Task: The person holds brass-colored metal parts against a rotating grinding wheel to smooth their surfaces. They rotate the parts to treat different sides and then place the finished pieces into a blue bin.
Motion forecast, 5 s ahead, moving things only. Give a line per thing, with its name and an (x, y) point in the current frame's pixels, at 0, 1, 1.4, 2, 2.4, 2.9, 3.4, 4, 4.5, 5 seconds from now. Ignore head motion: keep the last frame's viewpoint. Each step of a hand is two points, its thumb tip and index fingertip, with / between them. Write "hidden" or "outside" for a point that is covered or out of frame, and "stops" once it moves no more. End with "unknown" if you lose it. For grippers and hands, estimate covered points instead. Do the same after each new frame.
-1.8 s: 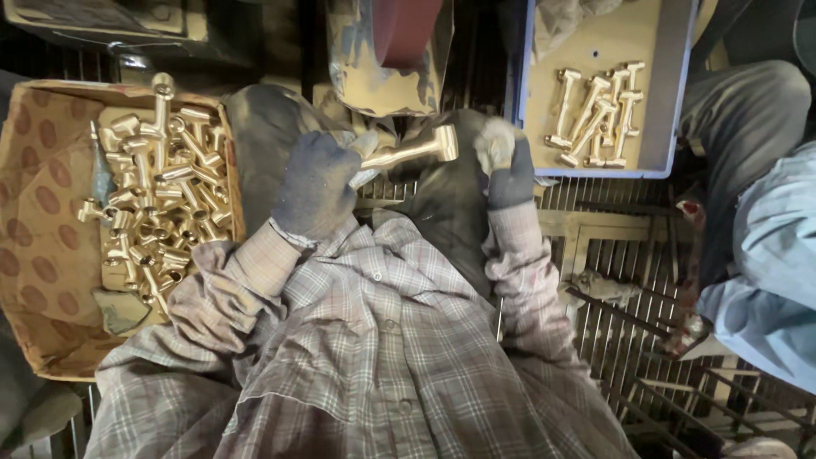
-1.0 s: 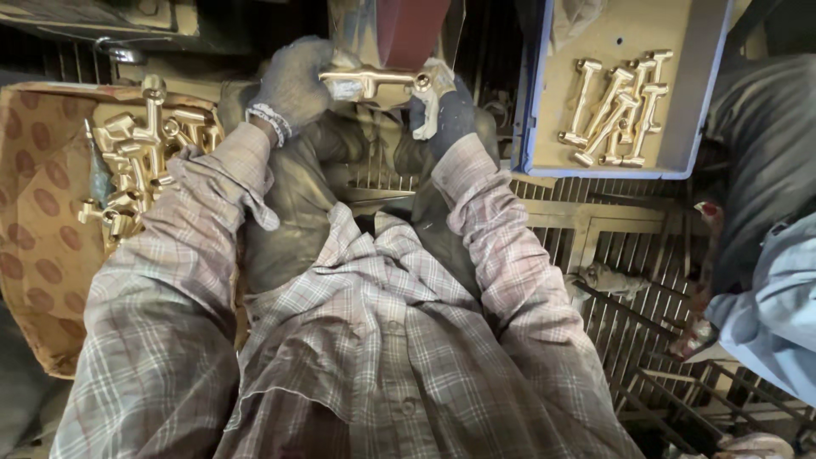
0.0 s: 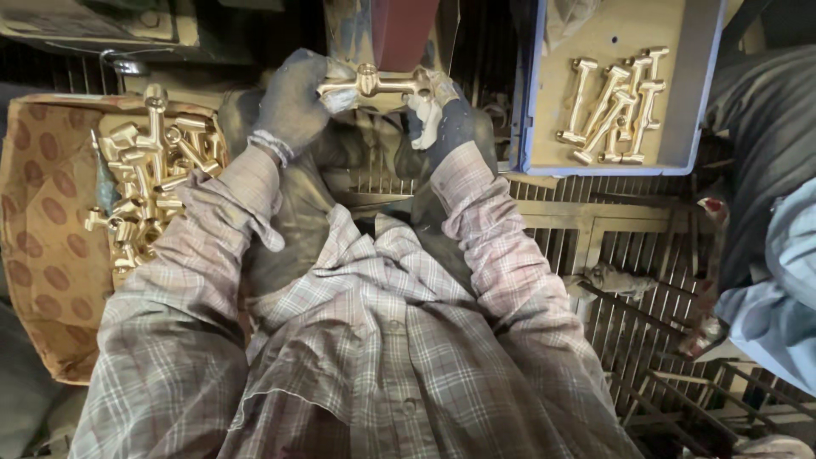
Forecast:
brass faucet body: (372, 85) (370, 185) (440, 172) (376, 88) (363, 90) (387, 111) (371, 81) (404, 135) (396, 129) (375, 89)
left hand: (347, 89)/(346, 72) (390, 183)/(394, 173) (405, 201)/(413, 166) (358, 104)/(348, 85) (326, 103)/(338, 87) (362, 120)/(353, 99) (349, 92)/(347, 73) (348, 164)/(372, 118) (354, 140)/(353, 127) (347, 94)/(348, 75)
right hand: (444, 80)/(427, 78) (429, 198)/(432, 169) (475, 164)/(454, 136) (448, 84)/(426, 75) (437, 93)/(424, 84) (455, 95)/(429, 86) (441, 85)/(430, 77) (485, 146)/(502, 123) (477, 96)/(466, 97) (442, 70)/(442, 58)

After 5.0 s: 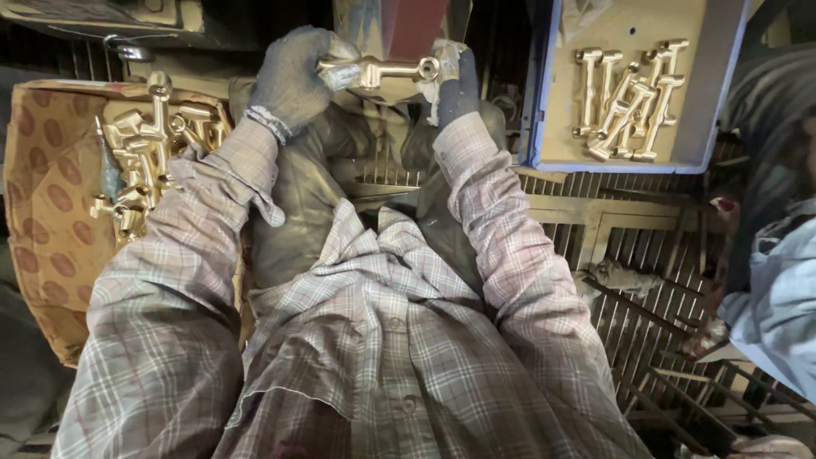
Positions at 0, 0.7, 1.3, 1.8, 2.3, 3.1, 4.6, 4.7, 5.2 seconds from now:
brass faucet body: (377, 70) (376, 70) (376, 67) (386, 81) (379, 65) (365, 82) (374, 72) (376, 73) (369, 80)
left hand: (348, 72)/(350, 52) (346, 77)/(354, 61) (337, 75)/(350, 54) (342, 100)/(357, 67) (358, 84)/(348, 60) (319, 84)/(320, 69) (343, 70)/(350, 58) (342, 79)/(351, 56) (331, 90)/(336, 74)
right hand: (447, 53)/(447, 41) (445, 63)/(441, 48) (444, 72)/(447, 60) (460, 76)/(450, 61) (451, 54)/(450, 37) (436, 68)/(429, 63) (447, 55)/(428, 55) (451, 45)/(428, 43) (435, 63)/(423, 72)

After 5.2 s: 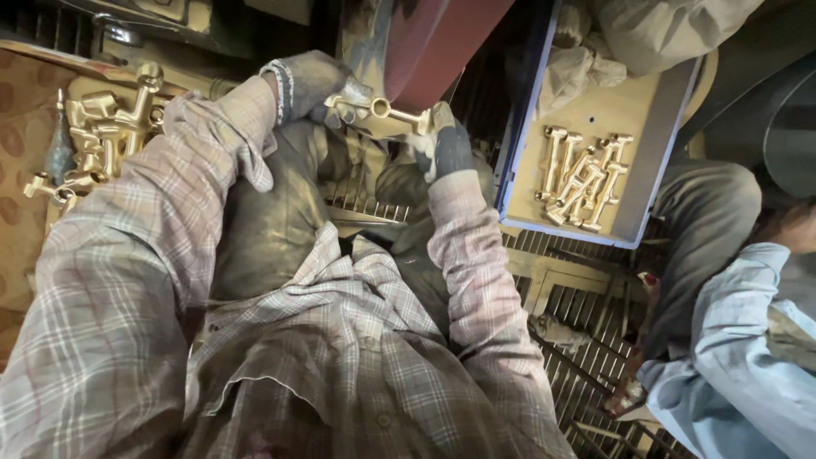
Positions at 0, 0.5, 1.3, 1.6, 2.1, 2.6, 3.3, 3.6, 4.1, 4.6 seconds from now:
brass faucet body: (380, 110) (406, 114) (387, 112) (450, 191) (449, 225) (438, 200) (395, 93) (387, 98) (391, 123) (384, 94)
left hand: (343, 112)/(350, 99) (371, 122)/(388, 94) (348, 115)/(364, 113) (403, 181)/(421, 165) (438, 250)/(436, 239) (423, 229)/(421, 204) (368, 100)/(375, 79) (352, 106)/(360, 86) (353, 128)/(372, 102) (369, 103)/(363, 84)
right hand: (442, 107)/(429, 112) (463, 109)/(461, 95) (457, 106)/(442, 114) (482, 192)/(485, 173) (489, 259)/(508, 245) (519, 192)/(507, 175) (457, 100)/(450, 88) (444, 119)/(442, 102) (456, 128)/(445, 115) (454, 98)/(446, 89)

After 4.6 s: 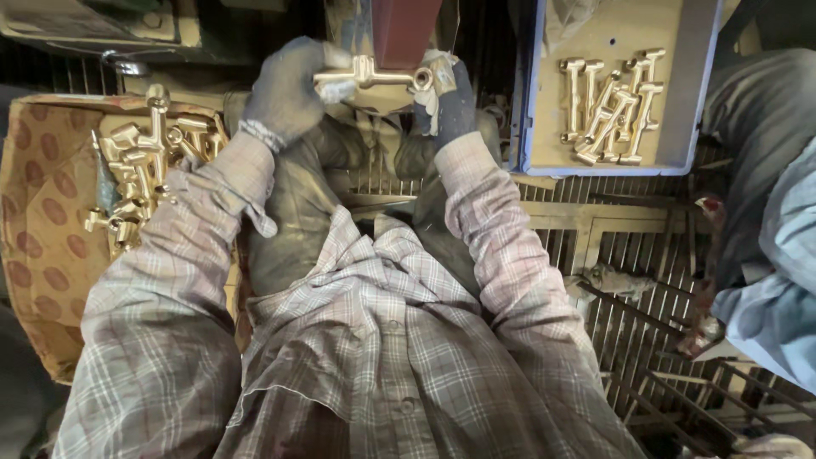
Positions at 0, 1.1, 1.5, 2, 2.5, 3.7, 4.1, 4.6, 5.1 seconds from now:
brass faucet body: (370, 78) (377, 86) (369, 89) (384, 92) (375, 87) (389, 92) (391, 79) (374, 92) (348, 117)
left hand: (351, 89)/(341, 70) (355, 94)/(348, 75) (337, 98)/(350, 79) (350, 104)/(350, 86) (345, 80)/(345, 78) (348, 108)/(352, 87) (344, 95)/(347, 75) (340, 86)/(339, 78) (315, 113)/(323, 110)
right hand: (446, 67)/(437, 60) (444, 76)/(436, 64) (418, 92)/(417, 90) (454, 72)/(448, 55) (439, 82)/(428, 75) (452, 88)/(442, 77) (445, 75)/(439, 69) (434, 81)/(420, 91) (459, 102)/(444, 101)

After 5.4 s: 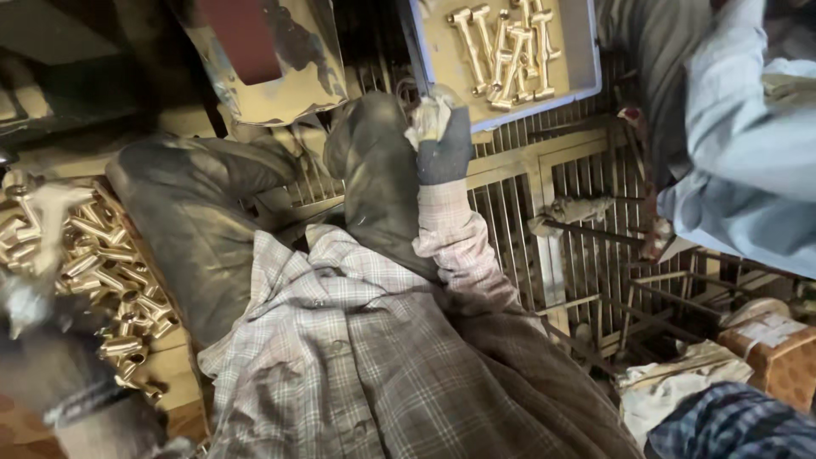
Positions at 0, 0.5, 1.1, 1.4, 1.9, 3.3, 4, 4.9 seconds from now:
brass faucet body: (48, 249) (43, 319) stops
brass faucet body: (471, 51) (471, 51) (480, 39) (466, 70) (404, 150) (267, 106) (255, 98) (257, 110)
left hand: (48, 281)/(58, 265) (234, 226)/(202, 203) (232, 214)/(207, 190) (236, 214)/(214, 204) (346, 210)/(309, 150) (236, 134)/(222, 124) (229, 130)/(222, 99) (220, 142)/(210, 110)
right hand: (416, 122)/(421, 99) (438, 107)/(444, 90) (482, 39)/(486, 40) (458, 79)/(471, 73) (418, 142)/(418, 127) (367, 50)/(338, 56) (340, 75)/(325, 75) (336, 71)/(329, 49)

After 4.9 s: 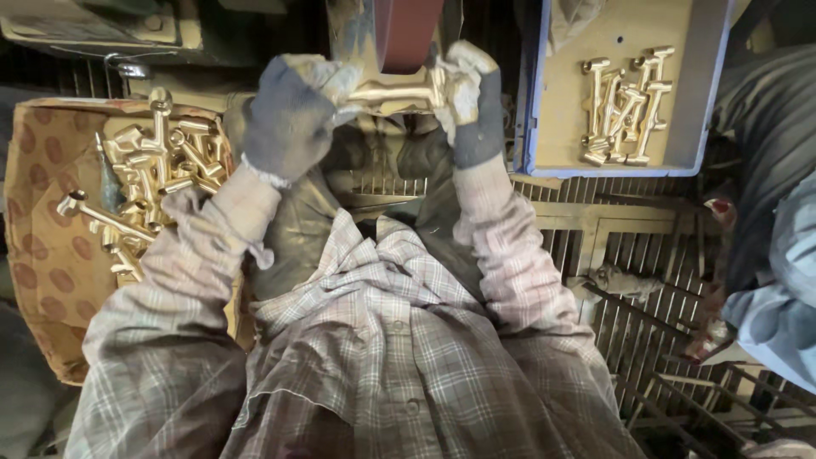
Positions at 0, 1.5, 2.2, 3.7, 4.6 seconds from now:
brass faucet body: (385, 93) (370, 87) stops
left hand: (339, 111)/(345, 80) (346, 95)/(344, 72) (325, 110)/(346, 78) (329, 102)/(336, 95) (343, 103)/(340, 93)
right hand: (453, 78)/(452, 57) (440, 86)/(444, 60) (437, 79)/(427, 70) (450, 73)/(431, 75) (439, 83)/(427, 82)

